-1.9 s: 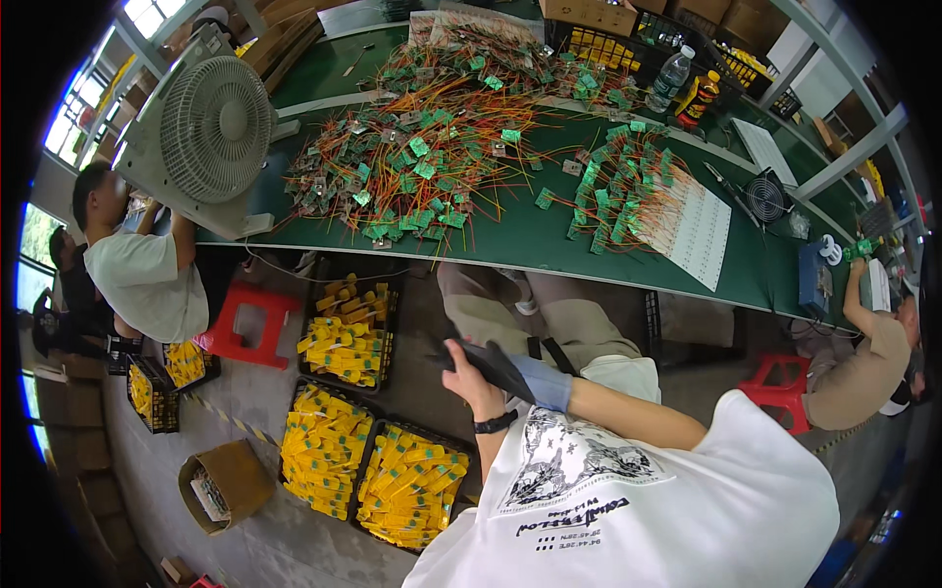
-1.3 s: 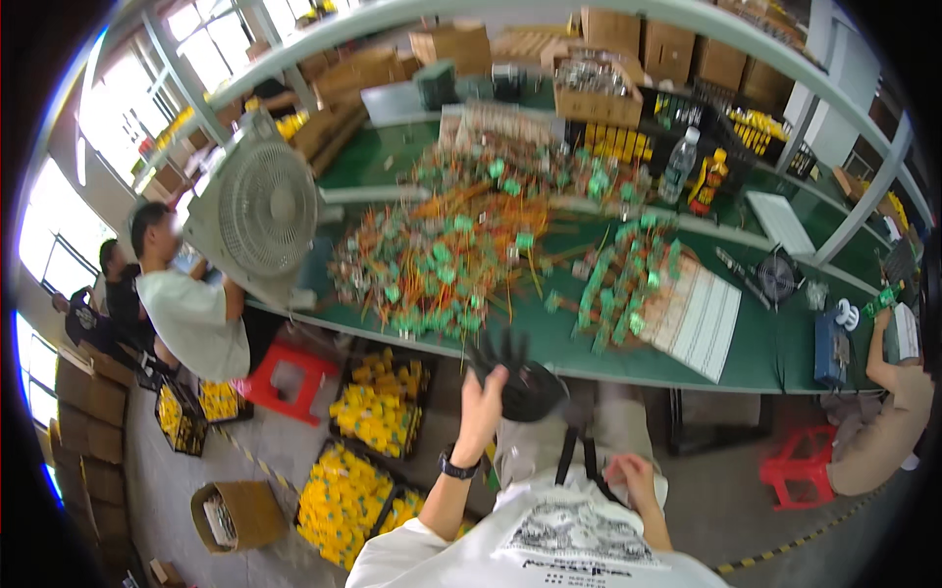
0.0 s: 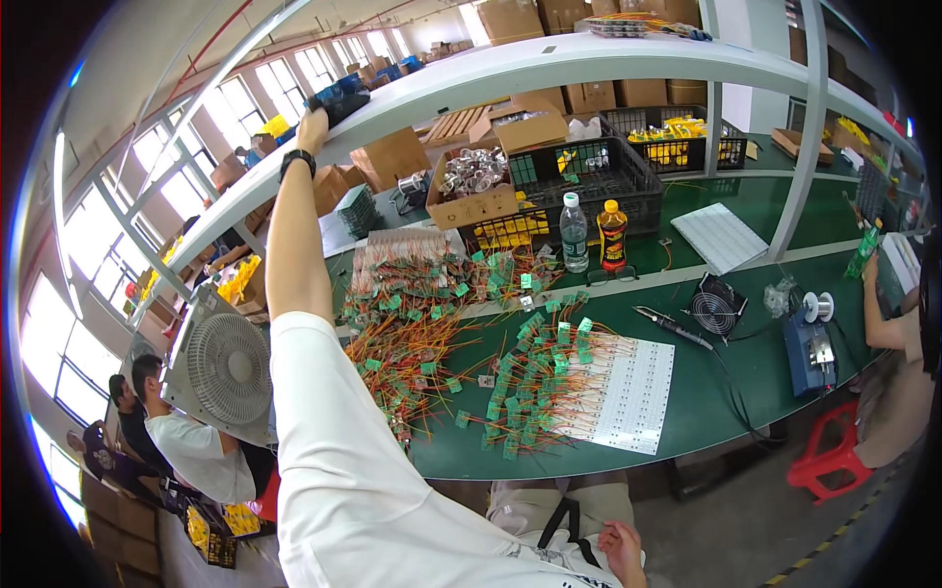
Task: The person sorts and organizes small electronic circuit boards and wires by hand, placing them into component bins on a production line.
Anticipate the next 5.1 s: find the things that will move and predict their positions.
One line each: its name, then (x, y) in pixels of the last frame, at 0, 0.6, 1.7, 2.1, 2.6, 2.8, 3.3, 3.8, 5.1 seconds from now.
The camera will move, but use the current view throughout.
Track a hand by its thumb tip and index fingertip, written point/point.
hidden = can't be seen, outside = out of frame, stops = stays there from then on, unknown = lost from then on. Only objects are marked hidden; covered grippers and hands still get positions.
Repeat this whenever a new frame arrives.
black work gloves: (339, 106) (331, 121) hidden hidden hidden hidden hidden hidden (307, 144)
yellow-labelled drink bottle: (612, 237) (612, 237) (612, 237) (612, 237) (612, 237) (613, 243) (620, 239) (628, 229) (556, 533)
left hand: (323, 109)/(325, 111) (335, 125)/(313, 125) (489, 360)/(489, 351) (489, 358)/(491, 352) (489, 356)/(491, 351) (478, 357)/(478, 351) (312, 462)/(305, 454) (262, 519)/(248, 484) (574, 531)/(565, 498)
right hand: (621, 526)/(609, 525) (610, 523)/(597, 524) (605, 475)/(610, 459) (588, 449)/(595, 423) (629, 212)/(633, 197) (617, 210)/(623, 195) (624, 205)/(638, 196) (637, 191)/(658, 186) (577, 488)/(592, 492)

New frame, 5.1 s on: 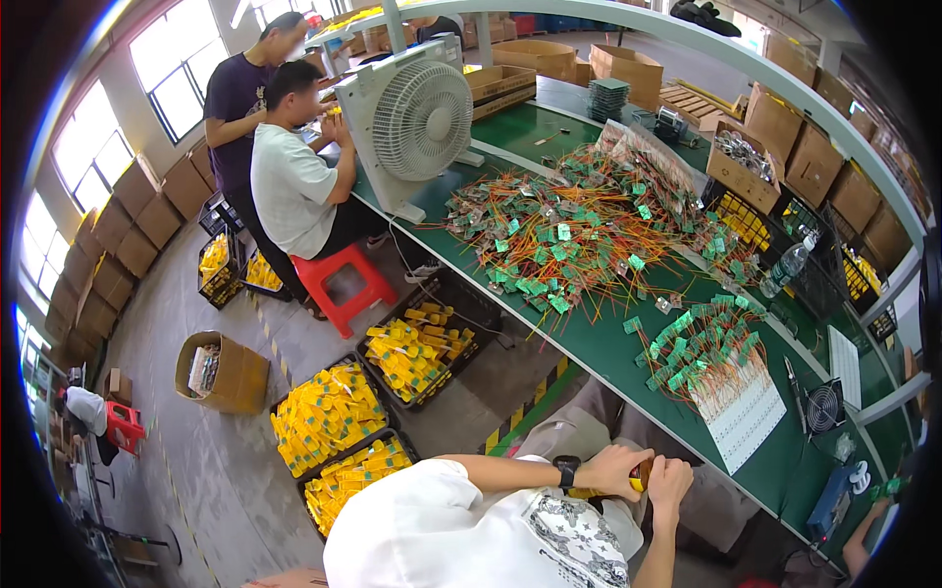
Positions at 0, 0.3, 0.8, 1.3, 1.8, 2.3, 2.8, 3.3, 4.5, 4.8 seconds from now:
yellow-labelled drink bottle: (606, 484) (601, 491) (597, 492) (595, 485) (599, 478) (667, 465) (682, 451) (694, 415) (701, 415) (678, 442)
left hand: (635, 492)/(652, 457) (616, 511)/(636, 494) (612, 506)/(636, 499) (622, 501)/(637, 485) (618, 500)/(639, 474) (689, 491)/(720, 473) (724, 518)/(753, 525) (730, 549)/outside (723, 500)/(755, 522) (714, 482)/(739, 476)
right hand: (663, 456)/(662, 469) (648, 478)/(653, 487) (645, 498)/(650, 490) (654, 459)/(650, 471) (664, 456)/(658, 461) (617, 413)/(613, 421) (622, 417)/(620, 419) (625, 416)/(622, 419) (627, 420)/(623, 418) (624, 430)/(619, 429)

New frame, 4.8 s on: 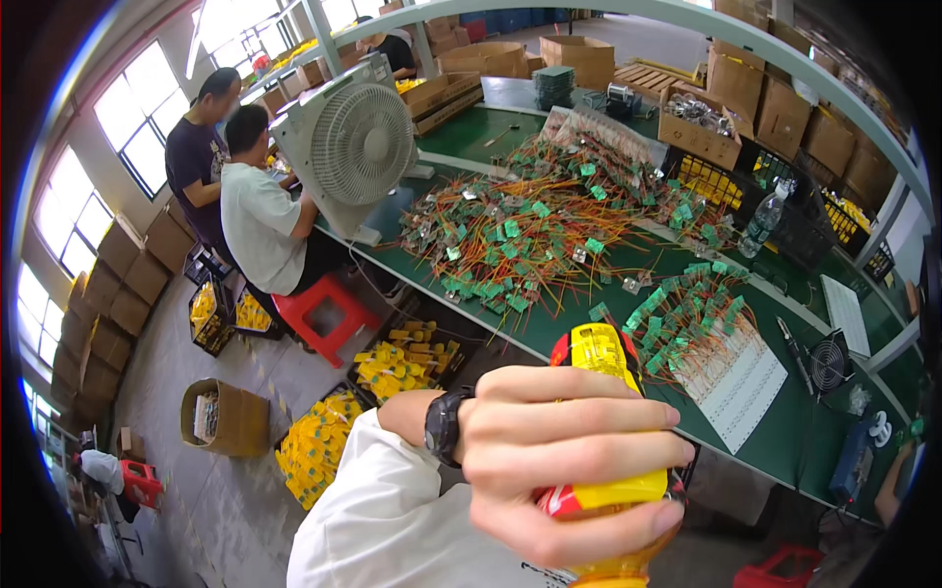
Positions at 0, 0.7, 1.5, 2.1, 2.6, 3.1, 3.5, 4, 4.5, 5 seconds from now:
yellow-labelled drink bottle: (606, 448) (622, 475) (627, 485) (638, 475) (631, 473) (632, 476) (649, 466) (770, 393) (823, 271) (816, 266)
left hand: (650, 498)/(667, 500) (632, 499)/(653, 469) (629, 510)/(652, 488) (630, 511)/(655, 485) (635, 507)/(653, 482) (636, 508)/(656, 483) (654, 507)/(672, 479) (776, 435)/(781, 368) (729, 425)/(735, 395) (727, 431)/(735, 406)
right hand: (615, 422)/(610, 422) (673, 493)/(661, 487) (654, 506)/(666, 495) (654, 518)/(664, 504) (663, 493)/(667, 502) (666, 493)/(663, 505) (689, 479)/(689, 494) (725, 447)/(758, 417) (813, 285)/(830, 277) (804, 273)/(818, 272)

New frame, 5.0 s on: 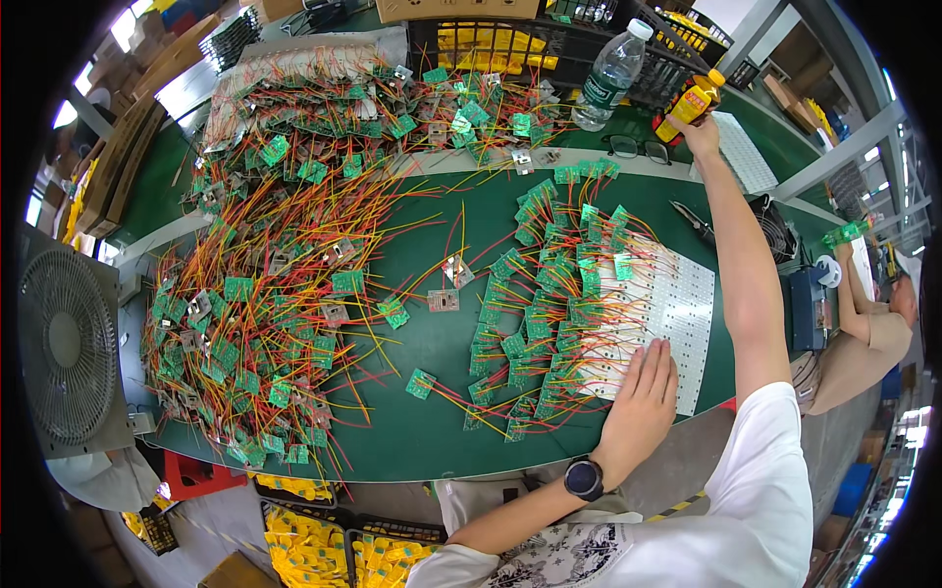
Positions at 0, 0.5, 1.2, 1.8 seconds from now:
black-framed eyeglasses: (639, 148) (639, 148) (703, 163) (604, 489)
left hand: (672, 397)/(668, 361) (668, 395)/(665, 360) (670, 399)/(672, 372) (558, 470)/(573, 467)
right hand: (667, 116)/(683, 109) (672, 137)/(678, 133) (699, 157)/(702, 152) (634, 522)/(642, 502)

